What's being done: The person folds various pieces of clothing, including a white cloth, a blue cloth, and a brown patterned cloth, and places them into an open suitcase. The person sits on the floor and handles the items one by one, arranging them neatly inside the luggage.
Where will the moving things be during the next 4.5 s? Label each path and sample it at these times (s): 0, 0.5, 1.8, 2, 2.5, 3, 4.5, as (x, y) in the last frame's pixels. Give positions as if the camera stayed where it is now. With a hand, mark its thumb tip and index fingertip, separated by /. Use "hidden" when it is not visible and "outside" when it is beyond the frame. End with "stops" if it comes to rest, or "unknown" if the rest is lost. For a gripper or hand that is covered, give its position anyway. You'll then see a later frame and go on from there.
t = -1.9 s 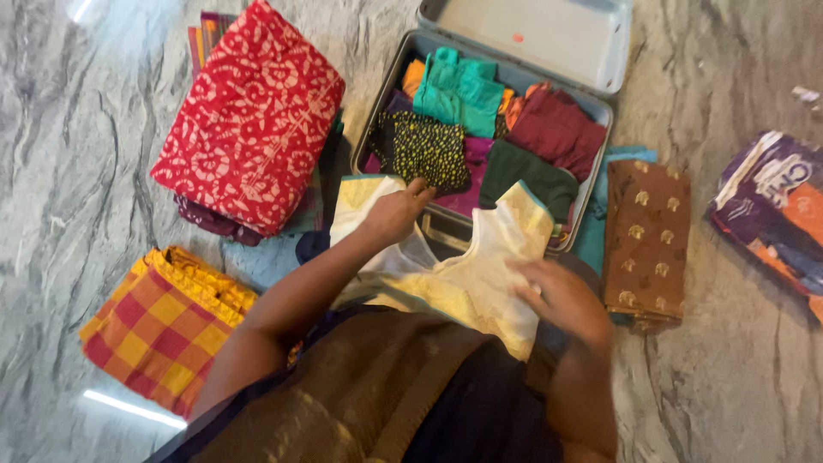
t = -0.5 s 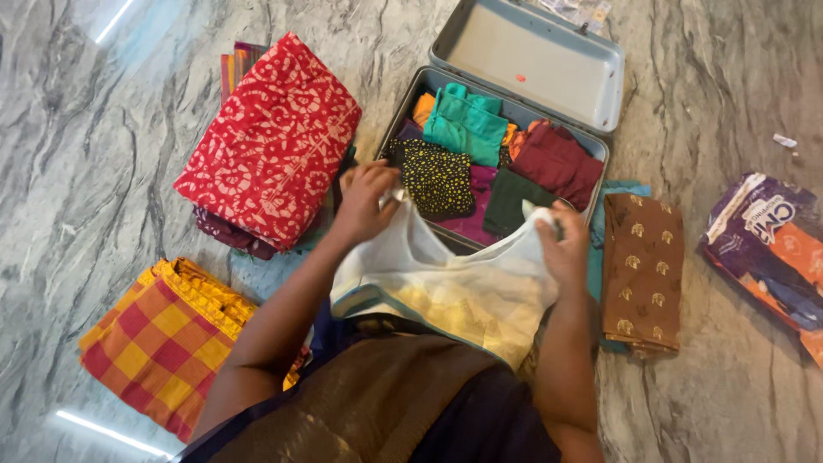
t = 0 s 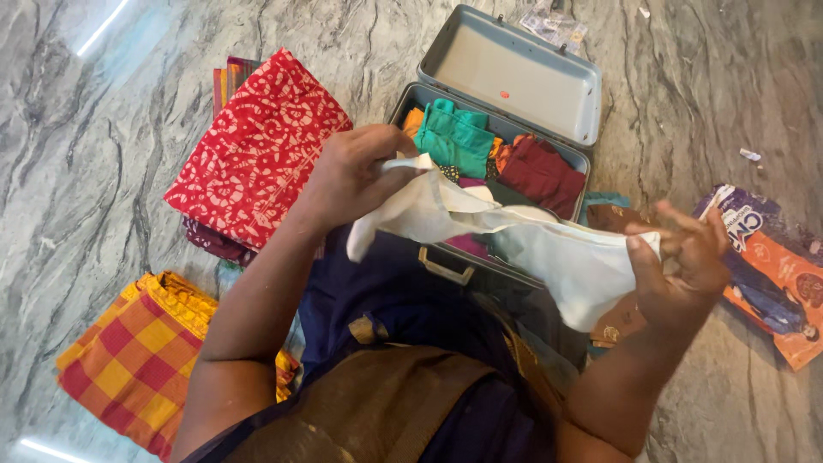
white blouse with gold and teal trim: (502, 238) (457, 245) (470, 281) (473, 275) (522, 247) (525, 254) (533, 270)
left hand: (412, 173)/(408, 157) (446, 181)/(434, 171) (493, 238)/(502, 228) (496, 241)/(500, 223) (446, 245)/(471, 215) (442, 262)/(485, 267) (460, 211)/(456, 198)
right hand: (635, 237)/(656, 254) (544, 239)/(551, 231) (498, 246)/(510, 222) (507, 240)/(513, 226) (596, 217)/(605, 221) (597, 216)/(609, 225) (627, 252)/(645, 248)

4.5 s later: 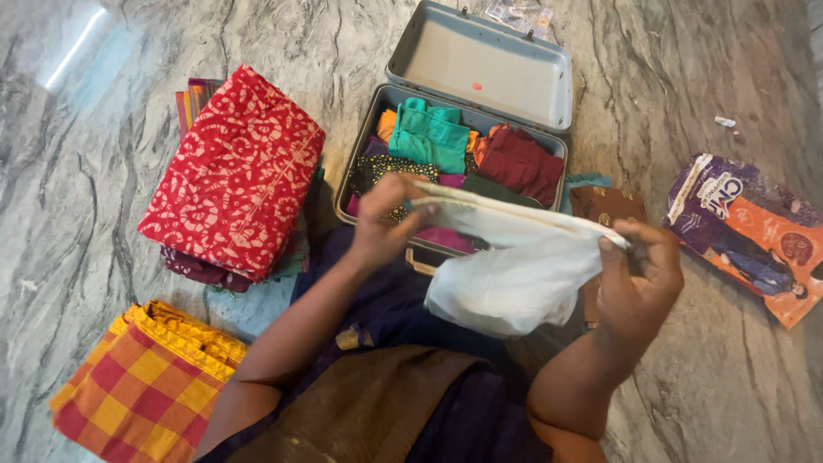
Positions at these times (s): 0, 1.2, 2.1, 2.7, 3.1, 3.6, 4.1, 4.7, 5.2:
white blouse with gold and teal trim: (512, 264) (483, 200) (480, 241) (539, 127) (516, 292) (512, 295) (501, 311) (519, 287) (521, 292)
left hand: (434, 212)/(428, 200) (415, 129)/(419, 122) (422, 168)/(423, 175) (447, 133)/(456, 122) (456, 330)/(470, 327) (465, 380)/(480, 383) (457, 377)/(465, 378) (471, 353)/(474, 353) (548, 284)/(556, 278)
right hand: (602, 237)/(619, 231) (587, 219)/(591, 210) (566, 222)/(570, 219) (620, 178)/(626, 177) (556, 355)/(555, 349) (457, 324)/(462, 295) (480, 297)/(476, 273) (494, 303)/(486, 288) (517, 370)/(529, 360)

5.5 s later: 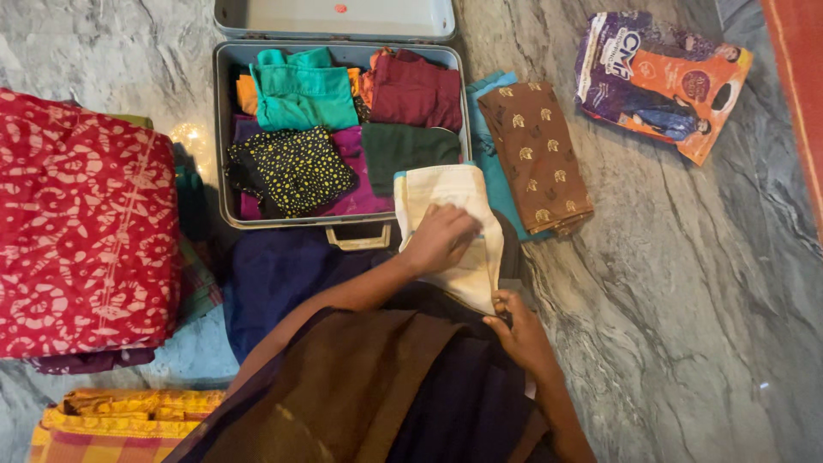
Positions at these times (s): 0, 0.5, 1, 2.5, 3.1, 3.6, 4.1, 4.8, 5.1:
white blouse with gold and teal trim: (457, 235) (446, 253) (443, 255) (441, 263) (444, 253) (456, 183) (290, 29) (259, 72) (275, 86)
left hand: (471, 243)/(481, 229) (460, 325)/(482, 299) (456, 303)/(483, 289) (428, 285)/(436, 268) (413, 223)/(416, 215) (325, 201)/(311, 172) (320, 203)/(309, 174) (315, 200)/(305, 172) (314, 199)/(304, 172)
right hand: (486, 318)/(495, 297) (509, 339)/(502, 336) (516, 332)/(515, 294) (466, 243)/(469, 214) (469, 274)/(459, 244) (507, 182)/(487, 172) (355, 74)/(327, 62) (271, 135)/(259, 94) (262, 144)/(267, 103)

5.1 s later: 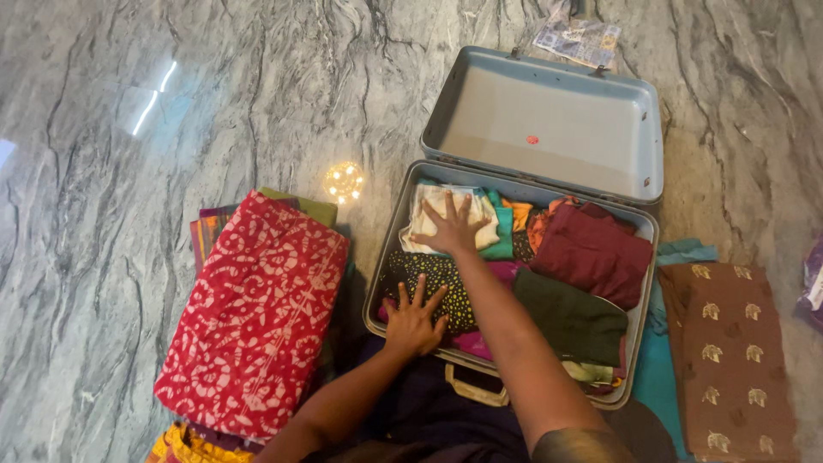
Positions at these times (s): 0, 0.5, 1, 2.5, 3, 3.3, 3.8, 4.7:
white blouse with gold and teal trim: (446, 219) (448, 212) (459, 239) stops
light blue blouse: (683, 252) (683, 252) (683, 252) (683, 252) (683, 252) (661, 321) (699, 375) (450, 425)
brown patterned folded cloth: (729, 360) (729, 360) (729, 360) (728, 363) (751, 427) stops
left hand: (446, 320)/(443, 287) (448, 309)/(442, 279) (443, 308)/(437, 276) (437, 303)/(426, 277) (433, 303)/(425, 278) (432, 322)/(423, 295) (431, 363)/(430, 350) (492, 408)/(479, 363)
right hand: (410, 243)/(424, 202) (419, 249)/(424, 214) (642, 361)/(655, 345) (726, 439)/(741, 435) (630, 371)/(640, 345) (650, 358)/(654, 346) (754, 402)/(743, 376) (564, 398)/(536, 384)

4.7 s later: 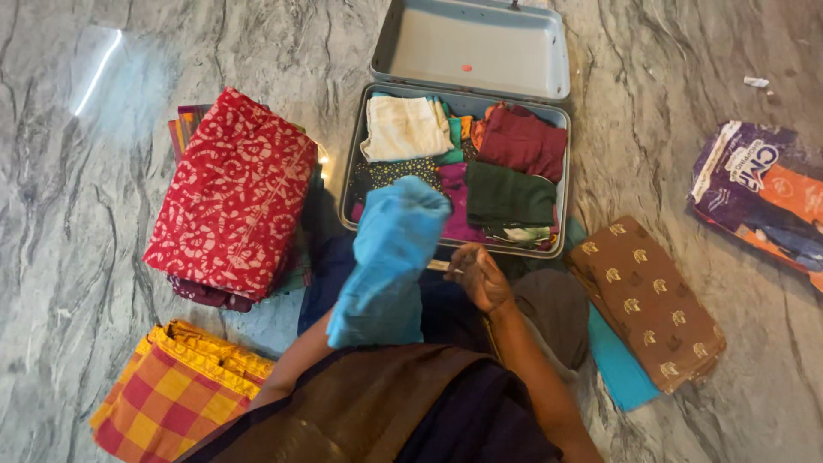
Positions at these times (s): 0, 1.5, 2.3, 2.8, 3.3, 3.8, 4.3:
light blue blouse: (390, 261) (435, 278) (434, 284) (432, 290) (434, 292) (435, 292) (443, 285)
left hand: (419, 232)/(411, 207) (423, 244)/(433, 242) (421, 249)/(421, 227) (411, 253)/(412, 220) (429, 282)/(439, 257) (433, 279)/(439, 260) (421, 282)/(428, 274)
right hand: (485, 253)/(464, 248) (473, 262)/(475, 231) (474, 265)/(483, 248) (460, 273)/(466, 252) (450, 288)/(450, 263) (453, 287)/(453, 274) (467, 267)/(472, 264)

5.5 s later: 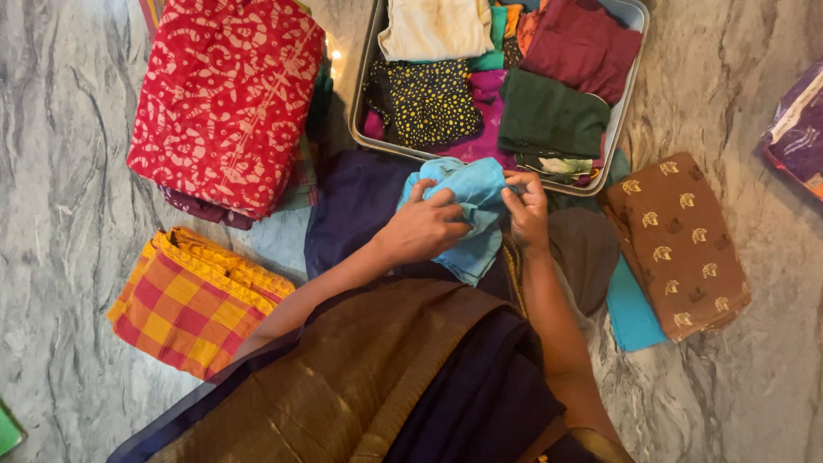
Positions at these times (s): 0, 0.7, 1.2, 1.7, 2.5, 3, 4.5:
light blue blouse: (465, 212) (449, 216) (456, 219) (454, 221) (498, 223) (538, 315) (480, 208)
left hand: (456, 239)/(469, 231) (443, 245)/(456, 241) (427, 227)/(429, 217) (453, 231)/(460, 203) (431, 240)/(452, 162) (454, 243)/(476, 218) (472, 210)/(479, 197)
right hand: (505, 190)/(510, 182) (473, 235)/(469, 217) (489, 228)/(485, 219) (473, 238)/(468, 237) (557, 251)/(569, 221) (692, 353)/(662, 349) (471, 232)/(488, 194)

